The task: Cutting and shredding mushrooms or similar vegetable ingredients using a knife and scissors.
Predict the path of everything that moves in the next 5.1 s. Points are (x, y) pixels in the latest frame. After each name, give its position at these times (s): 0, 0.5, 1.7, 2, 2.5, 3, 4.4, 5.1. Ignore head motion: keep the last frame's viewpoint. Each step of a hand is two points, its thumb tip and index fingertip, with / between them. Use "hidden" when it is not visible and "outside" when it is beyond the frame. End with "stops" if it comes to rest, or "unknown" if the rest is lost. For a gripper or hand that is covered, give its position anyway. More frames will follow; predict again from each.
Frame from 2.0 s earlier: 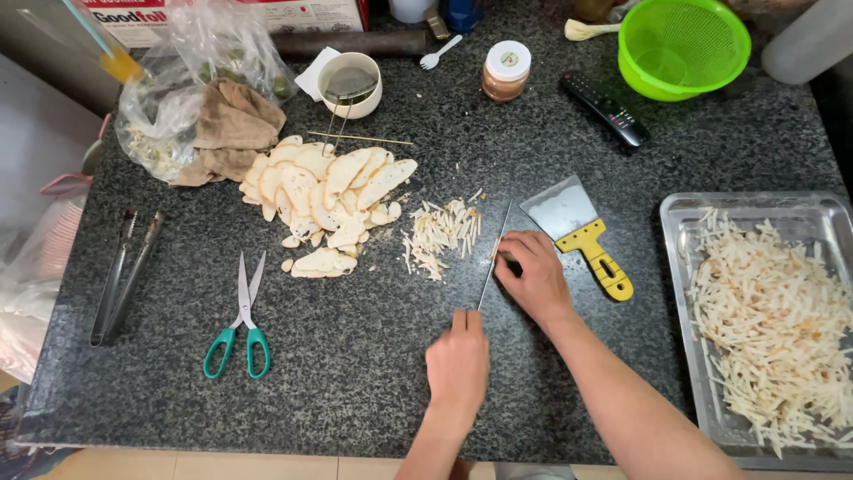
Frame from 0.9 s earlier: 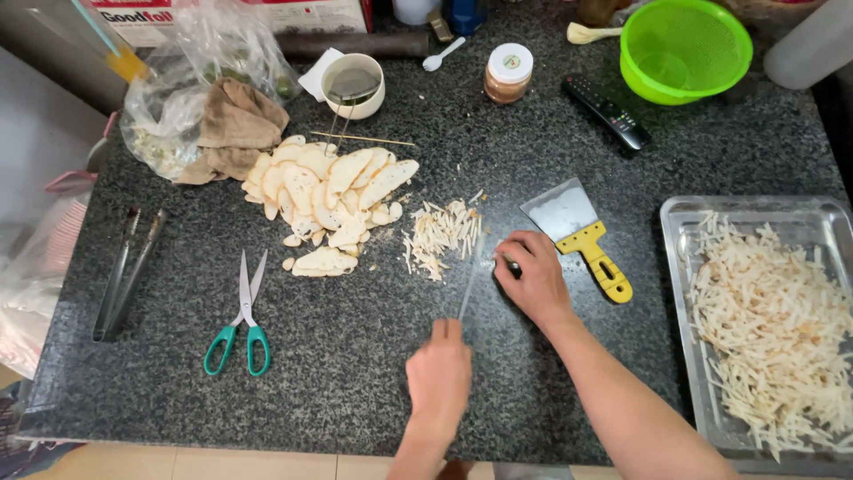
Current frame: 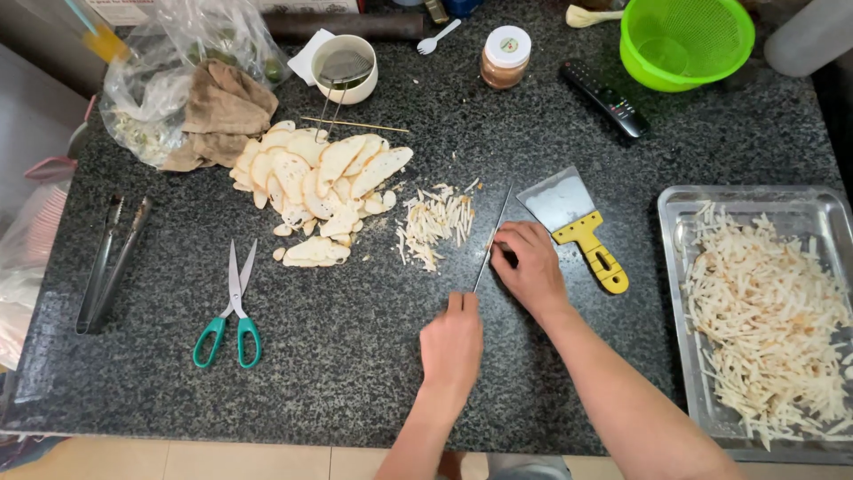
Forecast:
kitchen knife: (489, 249) (490, 245) (489, 249) (490, 248) (474, 263) stops

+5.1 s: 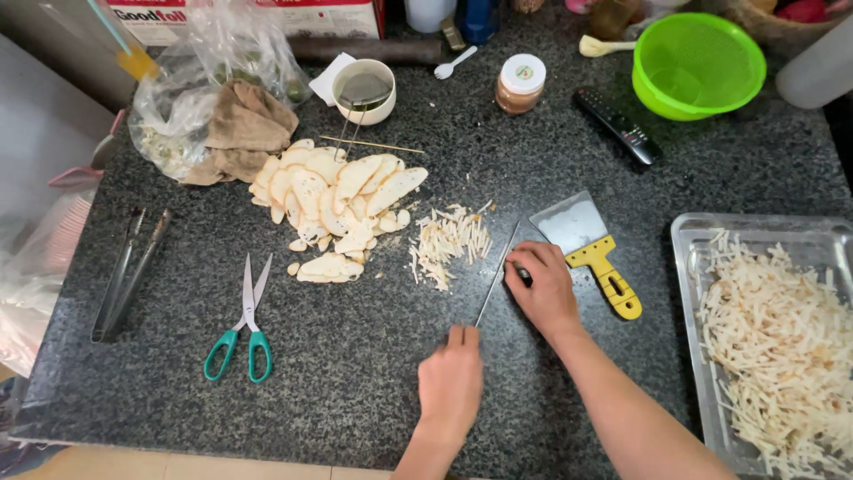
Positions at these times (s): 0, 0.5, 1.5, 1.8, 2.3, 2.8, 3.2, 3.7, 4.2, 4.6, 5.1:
kitchen knife: (493, 285) (470, 286) (246, 329) (310, 320) (418, 283) (488, 275) (484, 273) (501, 275) (506, 264) (503, 261) (502, 274)
left hand: (466, 352)/(469, 343) (450, 360)/(448, 346) (254, 385)/(242, 378) (314, 383)/(303, 373) (403, 355)/(398, 347) (467, 346)/(463, 329) (467, 345)/(463, 329) (478, 346)/(479, 337) (483, 334)/(486, 321) (479, 330)/(481, 316) (485, 349)/(482, 328)
right hand: (509, 267)/(509, 259) (508, 276)/(516, 255) (408, 181)/(411, 163) (495, 217)/(501, 200) (534, 277)/(543, 259) (517, 265)/(516, 251) (516, 258)/(516, 250) stops

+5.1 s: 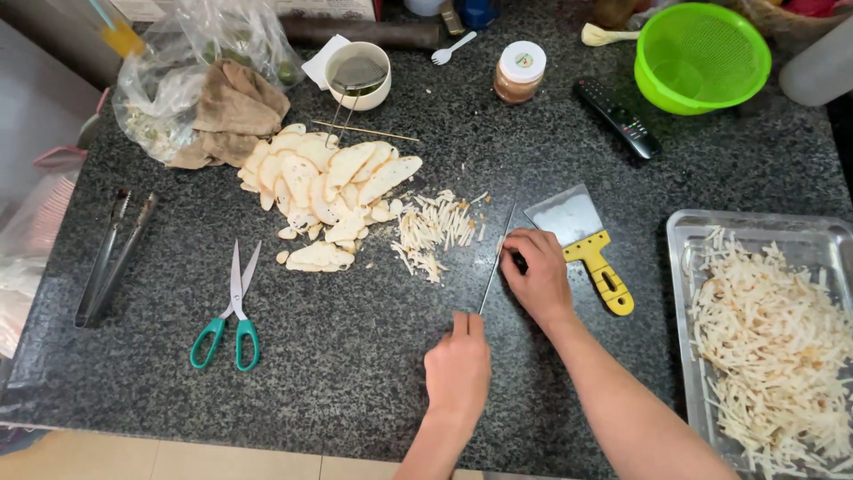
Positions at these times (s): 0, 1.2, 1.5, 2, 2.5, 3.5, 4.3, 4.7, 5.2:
kitchen knife: (493, 271) (472, 266) (495, 269) (499, 259) (483, 274) (464, 250) (454, 280) (471, 277) (478, 273)
left hand: (473, 346)/(471, 326) (460, 339)/(456, 325) (473, 342)/(472, 326) (475, 326)/(477, 315) (460, 347)/(461, 328) (453, 325)/(449, 310) (449, 337)/(443, 328) (451, 345)/(448, 334) (455, 340)/(451, 333)
right hand: (505, 255)/(505, 245) (508, 255)/(509, 246) (507, 253)/(507, 245) (508, 254)/(508, 245) (513, 251)/(519, 247) (628, 110)/(629, 119) (643, 116)/(652, 115) (509, 257)/(512, 239) (501, 258)/(503, 253)

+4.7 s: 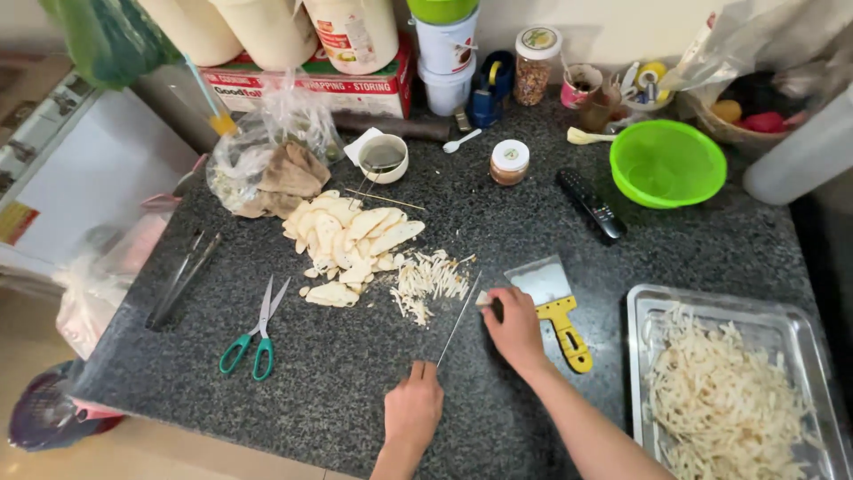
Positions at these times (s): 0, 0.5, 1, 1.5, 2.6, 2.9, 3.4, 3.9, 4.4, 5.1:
right hand: (485, 313)/(490, 297) (477, 312)/(479, 308) stops

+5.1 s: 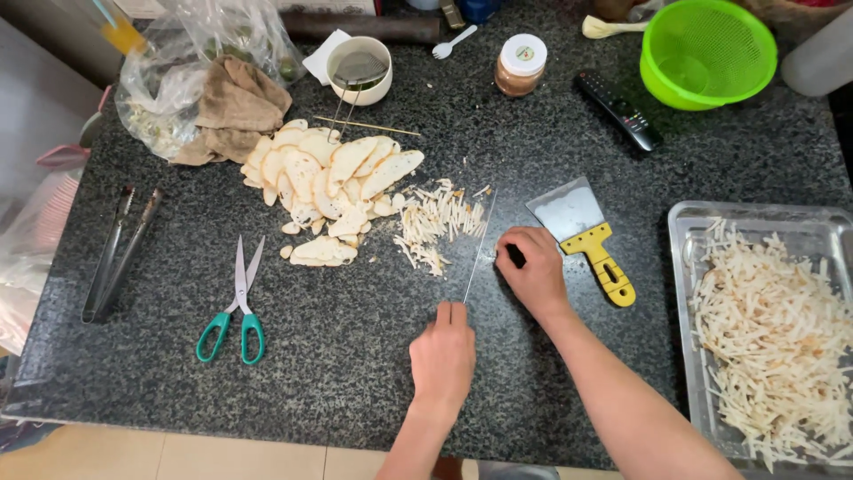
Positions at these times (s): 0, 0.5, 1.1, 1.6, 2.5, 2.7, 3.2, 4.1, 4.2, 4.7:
kitchen knife: (477, 256) (492, 269) (492, 265) (490, 266) (494, 260) (488, 272) (492, 266) (471, 264) (467, 276) (441, 272)
left hand: (460, 328)/(456, 316) (473, 342)/(471, 330) (470, 337)/(471, 326) (468, 338)/(467, 326) (466, 332)/(466, 319) (461, 347)/(461, 331) (467, 338)/(467, 327) (455, 337)/(452, 326) (462, 342)/(460, 328) (426, 332)/(424, 320)
right hand: (503, 252)/(502, 247) (505, 251)/(504, 244) (504, 251)/(504, 247) (507, 247)/(510, 242) (506, 248)/(506, 242) (507, 247)/(507, 241) (506, 247)/(508, 242) (520, 242)/(514, 232) (529, 239)/(525, 226) (529, 239)/(530, 229)

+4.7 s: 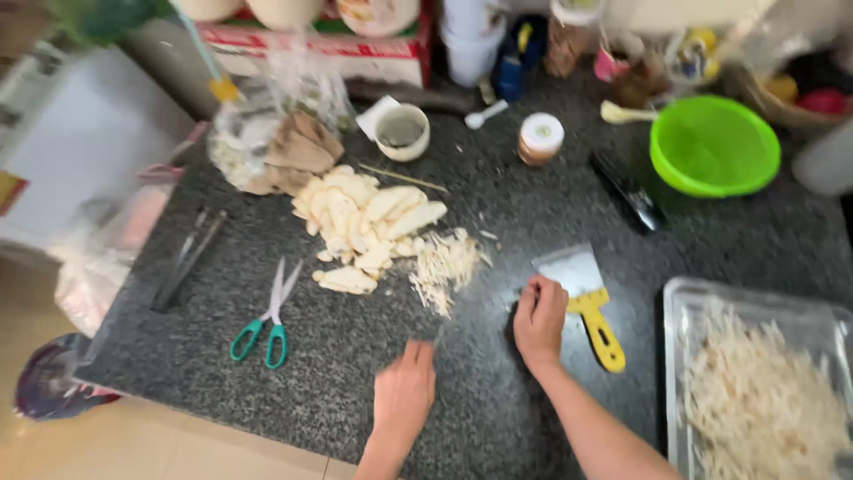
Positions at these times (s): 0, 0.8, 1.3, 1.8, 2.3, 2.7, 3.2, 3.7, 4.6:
kitchen knife: (446, 313) (351, 313) (291, 291) (334, 295) (464, 326) (465, 297) (461, 292) stops
pale vegetable slice: hidden hidden (354, 263) (427, 263) (524, 330) (532, 324) (532, 315) stops
left hand: (426, 367)/(426, 355) (329, 369)/(331, 351) (264, 352)/(264, 336) (296, 356)/(297, 339) (426, 379)/(428, 363) (431, 354)/(431, 344) (428, 344)/(428, 330) stops
right hand: (528, 294)/(530, 285) (504, 269)/(511, 256) (363, 268)/(354, 254) (431, 265)/(437, 256) (529, 331)/(529, 321) (524, 336)/(533, 316) (524, 328)/(534, 310) stops

